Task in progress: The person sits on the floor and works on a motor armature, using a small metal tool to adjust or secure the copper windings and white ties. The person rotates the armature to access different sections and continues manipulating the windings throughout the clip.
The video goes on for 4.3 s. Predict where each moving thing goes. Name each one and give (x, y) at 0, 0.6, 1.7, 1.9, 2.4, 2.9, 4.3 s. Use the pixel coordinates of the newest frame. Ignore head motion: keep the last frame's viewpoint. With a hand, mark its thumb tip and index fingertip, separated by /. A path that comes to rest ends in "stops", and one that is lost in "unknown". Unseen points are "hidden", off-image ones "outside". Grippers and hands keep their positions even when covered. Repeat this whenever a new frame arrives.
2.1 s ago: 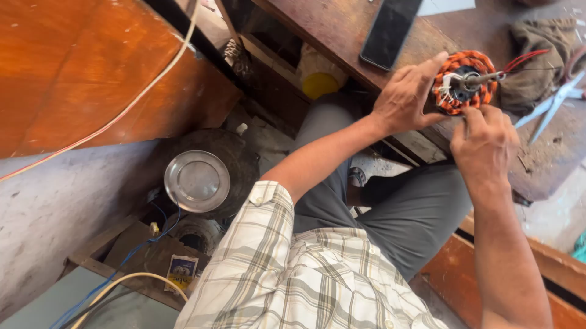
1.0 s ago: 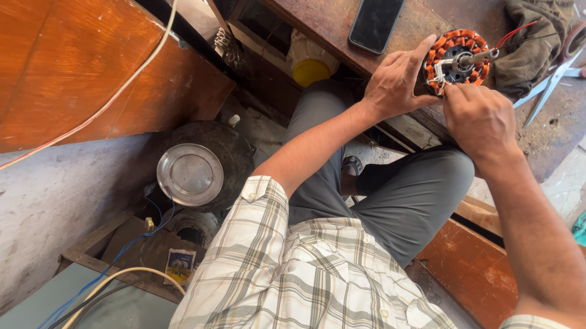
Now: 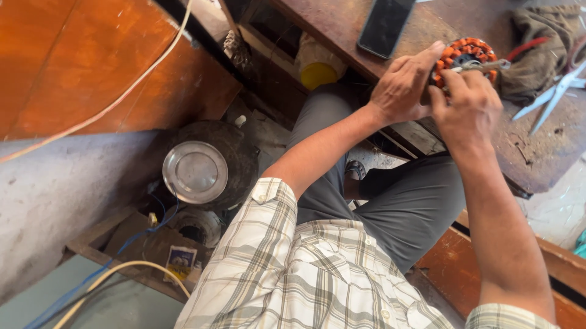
copper-wound motor armature: (464, 65) (464, 61) (468, 73) (468, 73) (490, 95) (500, 164) (491, 88)
left hand: (438, 98)/(436, 47) (446, 98)/(434, 42) (451, 118)/(453, 41) (446, 121)/(493, 38) (481, 129)/(495, 76) (461, 129)/(499, 146) (486, 122)/(497, 57)
right hand: (434, 92)/(446, 77) (442, 94)/(446, 82) (471, 152)/(488, 143) (467, 162)/(478, 154) (471, 156)/(476, 151) (456, 160)/(468, 155) (473, 158)/(476, 152)

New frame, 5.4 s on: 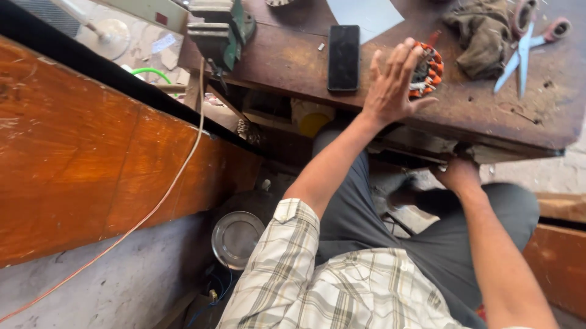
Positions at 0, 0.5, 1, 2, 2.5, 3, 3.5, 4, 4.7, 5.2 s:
copper-wound motor armature: (423, 70) (436, 69) (436, 66) (430, 79) (435, 71) stops
wooden drawer: (444, 154) (451, 155) (477, 169) stops
small thin white-tipped tool: hidden hidden hidden hidden (446, 157) (457, 183) (435, 209) (443, 204) (433, 210) (435, 206)
left hand: (438, 101)/(418, 48) (439, 86)/(426, 58) (440, 79)/(425, 53) (432, 84)/(420, 62) (433, 84)/(423, 67) (450, 184)/(449, 175) (426, 209)/(428, 201) (444, 207)/(442, 202) (430, 209)/(434, 204) (435, 208)/(434, 203)
right hand: (430, 164)/(439, 154) (432, 173)/(443, 182) (481, 177)/(483, 175) (445, 168)/(440, 160) (453, 161)/(451, 155) (460, 194)/(467, 182) (436, 214)/(439, 203) (441, 211)/(442, 203) (436, 214)/(434, 209) (435, 213)/(433, 207)

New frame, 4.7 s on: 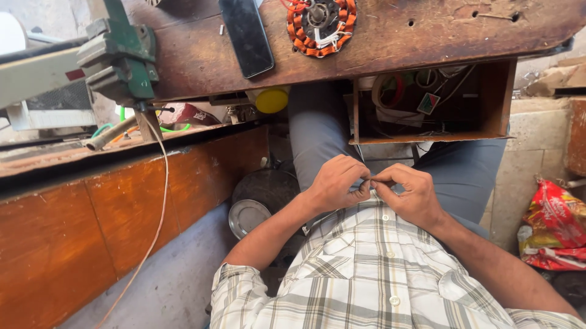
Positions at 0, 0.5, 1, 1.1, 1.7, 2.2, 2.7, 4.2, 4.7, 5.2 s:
copper-wound motor armature: (321, 22) (321, 22) (321, 22) (321, 22) (329, 16) (385, 133) (396, 153) (400, 169) (399, 174) (398, 176)
small thin white-tipped tool: (371, 181) (370, 178) (382, 159) (396, 152) (408, 149) (394, 174) (369, 193) (381, 192) (390, 204) (395, 203)
left hand: (368, 180)/(366, 176) (368, 181)/(365, 177) (376, 162)/(372, 154) (368, 126)/(357, 113) outside (366, 103)/(407, 103) (378, 126)/(413, 137) (388, 168)/(396, 138) (372, 143)/(410, 139) (370, 144)/(411, 140)
right hand: (376, 183)/(374, 178) (374, 183)/(372, 177) (389, 164)/(387, 157) (400, 153)/(397, 147) (417, 143)/(416, 129) (405, 177)/(409, 175) (377, 192)/(380, 192) (387, 196)/(399, 191) (390, 210)/(403, 204) (398, 206)/(408, 205)

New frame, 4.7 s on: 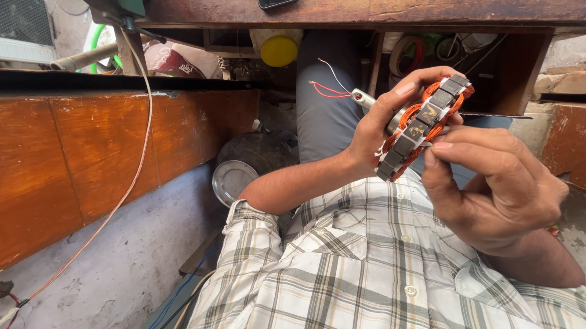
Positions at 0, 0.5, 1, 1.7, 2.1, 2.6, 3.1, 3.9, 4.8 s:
copper-wound motor armature: (423, 126) (422, 128) (422, 130) (424, 134) (425, 137) (421, 135) (399, 170) (400, 184) (402, 185)
small thin white-tipped tool: (428, 144) (429, 146) (431, 144) (440, 152) (440, 154) (436, 150) hidden hidden hidden
left hand: (406, 84)/(445, 85) (404, 84)/(446, 85) (412, 88)/(447, 88) (418, 96)/(448, 98) (420, 100)/(453, 102) (416, 99)/(446, 97) (418, 134)/(434, 136) (421, 151)/(437, 161) (427, 151)/(442, 164)
right hand: (426, 151)/(444, 142) (431, 149)/(446, 147) (446, 148)/(449, 141) (443, 158)/(457, 145) (442, 159)/(456, 147) (438, 156)/(451, 145) (423, 206)/(435, 164) (408, 209)/(415, 175) (414, 213)/(415, 181)

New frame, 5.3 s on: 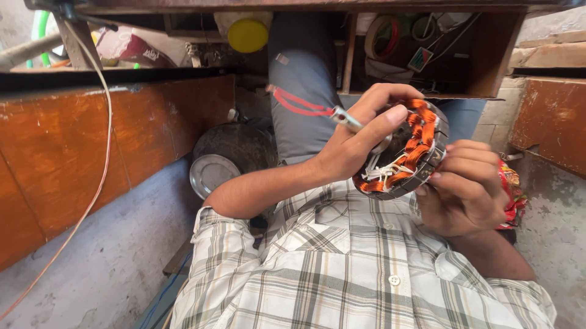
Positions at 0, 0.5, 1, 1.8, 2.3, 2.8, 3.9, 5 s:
copper-wound motor armature: (401, 150) (396, 148) (389, 152) (378, 154) (384, 165) (385, 163) stops
small thin white-tipped tool: hidden (412, 172) (406, 169) (397, 166) (399, 182) (408, 181) (396, 161) (389, 156)
left hand: (399, 116)/(414, 104) (380, 158)/(403, 103) (380, 152)/(401, 110) (360, 152)/(398, 117) (371, 168)/(406, 127) (353, 139)/(417, 137) (349, 144)/(409, 143) (349, 143)/(411, 138)
right hand: (416, 178)/(436, 173) (411, 178)/(420, 167) (412, 172)/(418, 164) (405, 172)/(407, 165) (405, 186)/(410, 180) (410, 184)/(426, 183) (400, 162)/(407, 154) (394, 161)/(403, 152)

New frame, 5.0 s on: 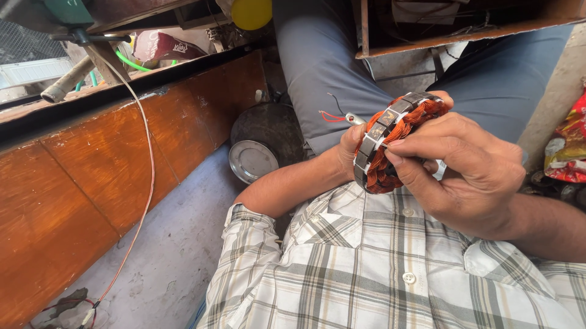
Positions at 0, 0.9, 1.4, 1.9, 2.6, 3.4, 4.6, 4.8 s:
copper-wound motor armature: (396, 142) (387, 146) (382, 149) (398, 144) (408, 118) (419, 126) (419, 121) (419, 120)
small thin white-tipped tool: (385, 146) (401, 142) (420, 145) (402, 156) (422, 195) (407, 189) (387, 163) (394, 166)
left hand: (353, 130)/(433, 111) (355, 121)/(415, 122) (356, 116)/(412, 124) (361, 133)/(438, 122) (360, 99)/(433, 59) (358, 128)/(478, 70) (383, 112)/(470, 71) (398, 98)/(468, 65)
right hand: (392, 151)/(400, 140) (412, 152)/(419, 143) (431, 147)/(435, 138) (408, 163)/(422, 156) (425, 201)/(457, 191) (411, 195)/(460, 192) (387, 177)/(403, 165) (400, 180)/(404, 166)

